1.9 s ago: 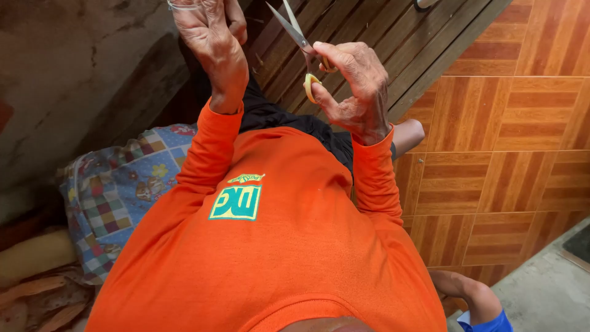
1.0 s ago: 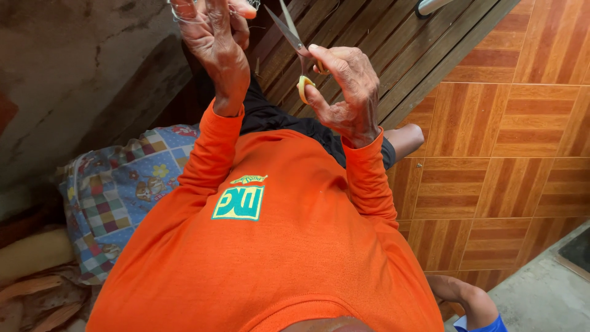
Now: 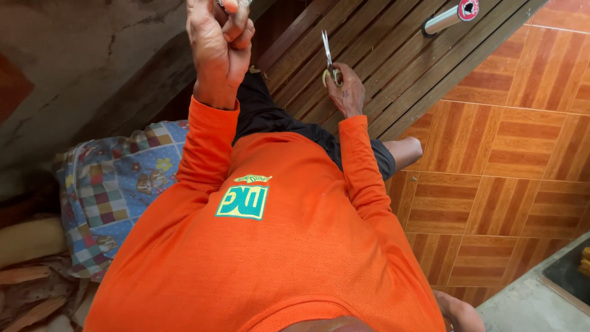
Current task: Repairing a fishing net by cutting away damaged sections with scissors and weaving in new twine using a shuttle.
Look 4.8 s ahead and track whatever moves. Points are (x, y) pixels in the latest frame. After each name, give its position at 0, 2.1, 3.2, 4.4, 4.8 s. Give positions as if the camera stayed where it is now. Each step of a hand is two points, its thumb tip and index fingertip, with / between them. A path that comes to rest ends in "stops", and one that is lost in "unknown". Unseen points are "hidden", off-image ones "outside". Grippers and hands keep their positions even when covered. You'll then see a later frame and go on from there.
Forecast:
yellow-handled scissors: (329, 63) (335, 25) (345, 35) (341, 25) (342, 27)
white mesh fishing net: (230, 4) (237, 19) stops
left hand: outside/(229, 6) (220, 6)/(226, 20) (223, 14)/outside (217, 11)/outside (215, 9)/outside
right hand: (328, 75)/(332, 67) (339, 24)/(359, 12) (345, 39)/(359, 9) (343, 21)/(354, 12) (345, 26)/(356, 11)

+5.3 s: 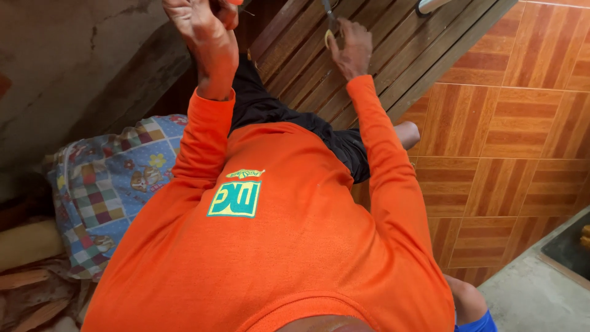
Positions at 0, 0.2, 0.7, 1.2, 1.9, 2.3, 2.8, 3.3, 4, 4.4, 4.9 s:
yellow-handled scissors: (331, 20) (320, 30) (331, 29) stops
white mesh fishing net: (214, 3) (212, 1) outside outside outside outside outside outside outside (415, 10) (394, 7)
thin bamboo netting shuttle: hidden hidden hidden hidden (290, 6) (367, 39) (392, 49) (390, 48) (404, 57) (411, 66) (413, 70)
left hand: outside/(208, 2) outside outside/(217, 5) outside outside outside outside outside outside outside/(376, 1) outside
right hand: (328, 34)/(339, 19) (320, 43)/(330, 30) (247, 69)/(260, 11) (266, 61)/(258, 66) outside (386, 23)/(367, 5) (407, 37)/(392, 17) (410, 35)/(392, 18) (425, 41)/(409, 20) (433, 51)/(415, 31) (435, 54)/(419, 32)

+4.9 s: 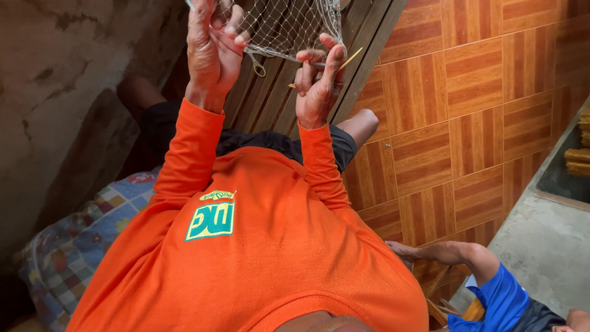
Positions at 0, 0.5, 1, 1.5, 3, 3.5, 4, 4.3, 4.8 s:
white mesh fishing net: (288, 25) (269, 34) (269, 34) (263, 36) (257, 39) (258, 38) (251, 38) (251, 38) (257, 38)
thin bamboo netting shuttle: (328, 73) (316, 70) (317, 70) (316, 72) (310, 76) (308, 78) stops
left hand: outside/(212, 5) (193, 20)/(205, 19) (230, 37)/(238, 34) (209, 26)/(211, 12) (198, 34)/(197, 33) (185, 33)/(186, 37) (180, 31)/(183, 35) (176, 32)/(181, 30) (195, 25)/(190, 47)
right hand: (341, 54)/(320, 39) (325, 51)/(305, 36) (325, 51)/(305, 39) (325, 54)/(304, 44) (318, 60)/(296, 52) (314, 61)/(293, 53) stops

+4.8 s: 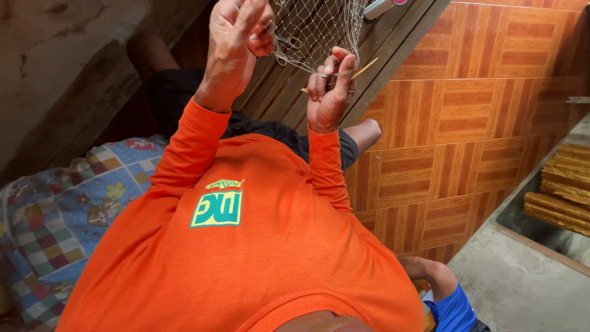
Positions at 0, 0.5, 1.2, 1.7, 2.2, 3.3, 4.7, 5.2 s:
white mesh fishing net: (313, 30) (312, 30) (300, 27) (298, 26) (296, 24) hidden hidden hidden
thin bamboo netting shuttle: (342, 77) (347, 78) (337, 79) (330, 75) (334, 70) (265, 52) (263, 65) (263, 65)
left hand: (266, 2)/(250, 23) (254, 12)/(264, 24) (222, 1)/(229, 3) (231, 1)/(237, 11) outside/(235, 22) unknown
right hand: (353, 63)/(334, 52) (356, 62)/(337, 51) (350, 62)/(331, 52) (342, 57)/(322, 47) (341, 51)/(320, 42) (268, 57)/(266, 51) (331, 67)/(341, 88) (296, 40)/(291, 39)

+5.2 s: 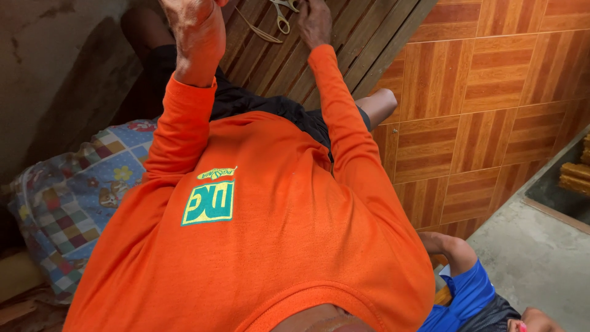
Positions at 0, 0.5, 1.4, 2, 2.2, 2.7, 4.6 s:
yellow-handled scissors: (279, 6) (279, 6) (338, 17) (321, 39) (307, 32) (295, 13) (312, 2)
white mesh fishing net: hidden outside outside outside outside outside (228, 4)
right hand: (304, 3)/(298, 2) (295, 1)/outside (352, 33)/(328, 12) (308, 67)/(323, 34) (293, 60)/(318, 26) (290, 43)/(310, 8) (269, 24)/(276, 10)

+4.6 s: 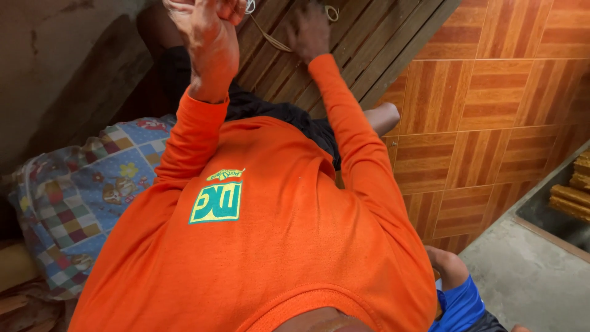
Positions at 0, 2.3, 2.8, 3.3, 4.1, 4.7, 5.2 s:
white mesh fishing net: (247, 6) outside hidden hidden outside outside outside
thin bamboo netting shuttle: (268, 38) outside outside outside outside outside outside
left hand: outside/(206, 11) outside outside outside outside outside outside
right hand: (279, 28)/(286, 16) outside unknown

